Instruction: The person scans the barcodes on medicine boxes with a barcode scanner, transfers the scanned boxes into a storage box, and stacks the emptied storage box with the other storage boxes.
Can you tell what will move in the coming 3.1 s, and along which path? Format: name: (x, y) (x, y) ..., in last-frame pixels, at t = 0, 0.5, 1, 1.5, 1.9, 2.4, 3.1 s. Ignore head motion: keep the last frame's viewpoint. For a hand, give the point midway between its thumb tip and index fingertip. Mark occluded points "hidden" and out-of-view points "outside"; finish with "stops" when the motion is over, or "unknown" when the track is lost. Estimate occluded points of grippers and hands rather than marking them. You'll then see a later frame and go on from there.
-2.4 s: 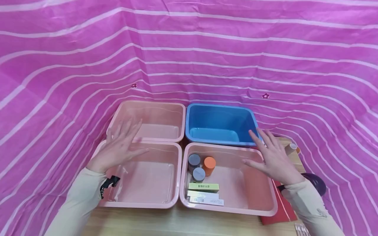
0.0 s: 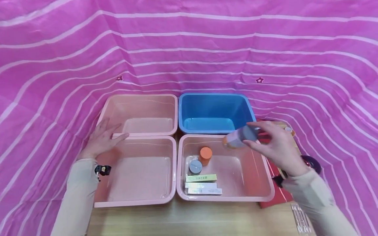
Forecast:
gray-capped medicine bottle with orange label: (240, 137) (298, 153) (296, 164) (295, 166) (297, 166) (281, 145) (210, 109)
right hand: (245, 135) (304, 148) (299, 164) (298, 168) (299, 167) (290, 145) (209, 106)

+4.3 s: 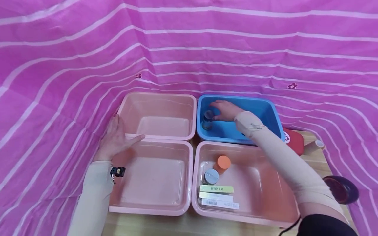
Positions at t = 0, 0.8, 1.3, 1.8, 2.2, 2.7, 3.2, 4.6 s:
gray-capped medicine bottle: (211, 177) (211, 177) (211, 176) (237, 170) (303, 173) (332, 189) (332, 190) (236, 113)
right hand: (209, 113) (207, 179) (206, 182) (233, 172) (309, 176) (338, 184) (337, 185) (232, 107)

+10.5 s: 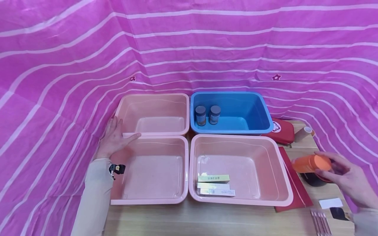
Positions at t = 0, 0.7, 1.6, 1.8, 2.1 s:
orange medicine bottle: (311, 164) (295, 145) (247, 112) (240, 108) hidden
right hand: (316, 161) (301, 143) (247, 107) (239, 103) unknown

